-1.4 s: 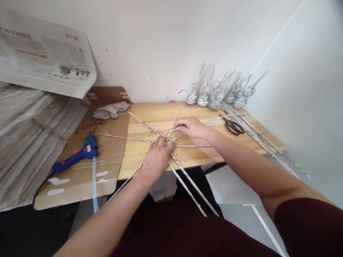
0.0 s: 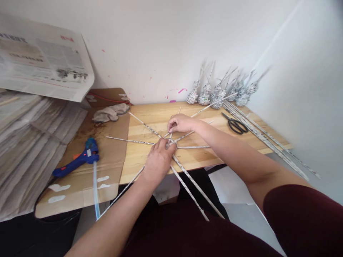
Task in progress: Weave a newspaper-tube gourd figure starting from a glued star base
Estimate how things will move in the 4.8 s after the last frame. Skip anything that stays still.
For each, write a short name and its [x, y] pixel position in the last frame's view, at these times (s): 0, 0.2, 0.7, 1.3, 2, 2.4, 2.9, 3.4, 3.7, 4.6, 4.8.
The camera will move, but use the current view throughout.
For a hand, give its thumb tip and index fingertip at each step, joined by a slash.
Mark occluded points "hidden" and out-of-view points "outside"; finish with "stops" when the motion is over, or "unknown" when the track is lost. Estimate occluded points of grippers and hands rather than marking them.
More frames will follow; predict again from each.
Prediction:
right hand: [170, 133]/[169, 132] [170, 132]/[169, 132] [170, 133]/[168, 133] [167, 134]/[167, 131] [167, 135]/[166, 132] [166, 135]/[166, 132] [164, 136]/[167, 132] [167, 134]/[167, 131] [170, 133]/[169, 130] [165, 138]/[171, 132] [164, 138]/[171, 132]

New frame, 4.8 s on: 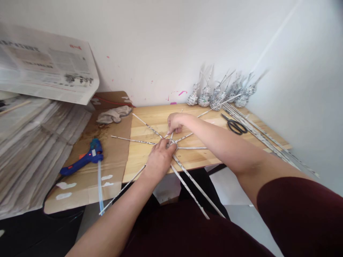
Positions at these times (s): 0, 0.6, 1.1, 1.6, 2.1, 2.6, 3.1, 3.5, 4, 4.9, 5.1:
right hand: [164, 139]/[171, 133] [163, 140]/[171, 133] [164, 138]/[170, 133] [170, 130]/[172, 129] [173, 120]/[177, 129] [177, 134]/[181, 136] [179, 129]/[174, 126] [174, 132]/[172, 134] [174, 134]/[171, 135] [182, 129]/[181, 130] [181, 128]/[180, 130]

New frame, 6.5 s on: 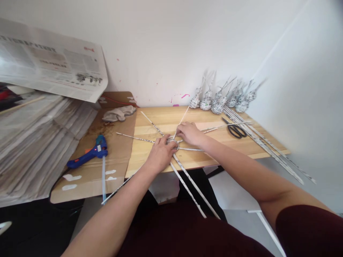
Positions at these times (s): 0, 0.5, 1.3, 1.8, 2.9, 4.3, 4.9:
left hand: [175, 149]/[177, 147] [175, 149]/[178, 147] [176, 149]/[177, 147] [176, 149]/[178, 146] [165, 163]/[163, 158] [161, 153]/[165, 153] [158, 151]/[165, 152]
right hand: [178, 134]/[178, 134] [180, 136]/[175, 137] [181, 141]/[178, 142] [180, 141]/[177, 144] [173, 150]/[175, 149] [170, 151]/[175, 147] [169, 151]/[176, 148]

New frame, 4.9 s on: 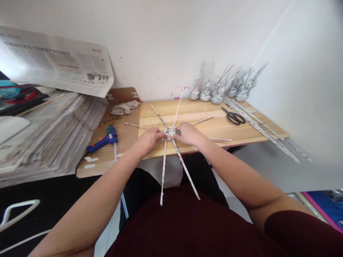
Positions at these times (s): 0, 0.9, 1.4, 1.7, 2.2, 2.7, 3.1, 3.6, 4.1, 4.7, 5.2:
left hand: [161, 138]/[167, 139] [157, 135]/[159, 132] [162, 139]/[166, 139] [165, 150]/[170, 149] [160, 147]/[165, 145] [164, 148]/[167, 148] [158, 147]/[161, 145] [153, 143]/[151, 134] [161, 136]/[159, 128] [164, 132]/[159, 127] [164, 132]/[162, 130]

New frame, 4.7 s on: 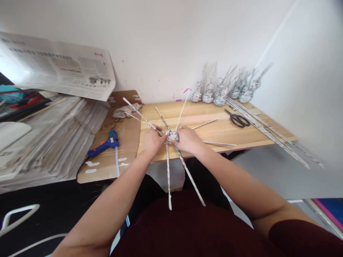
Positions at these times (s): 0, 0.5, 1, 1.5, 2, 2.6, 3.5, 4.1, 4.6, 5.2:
left hand: [166, 136]/[161, 131] [166, 136]/[164, 134] [161, 144]/[159, 142] [158, 139]/[159, 139] [166, 144]/[167, 139] [173, 135]/[169, 131] [177, 136]/[171, 127] [176, 136]/[171, 128] [175, 137]/[172, 128] [174, 139]/[176, 131]
right hand: [167, 141]/[178, 137] [167, 142]/[178, 138] [168, 142]/[178, 138] [168, 140]/[177, 137] [166, 139]/[178, 136] [174, 140]/[175, 144] [174, 173]/[176, 163] [113, 249]/[118, 223] outside [187, 133]/[183, 135]

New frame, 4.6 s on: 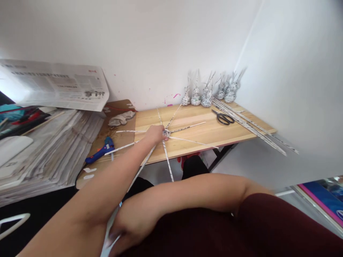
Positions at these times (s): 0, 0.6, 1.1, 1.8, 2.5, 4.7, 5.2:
blue hot glue gun: [103, 150] [103, 150] [103, 150] [103, 150] [103, 150] [87, 124] [124, 2]
left hand: [166, 139]/[164, 132] [166, 141]/[167, 133] stops
right hand: [117, 255]/[118, 251] [176, 134]/[173, 136] [173, 125]/[169, 126] [173, 130]/[171, 131] [173, 129]/[167, 130] [81, 131]/[79, 125] [94, 17]/[93, 18]

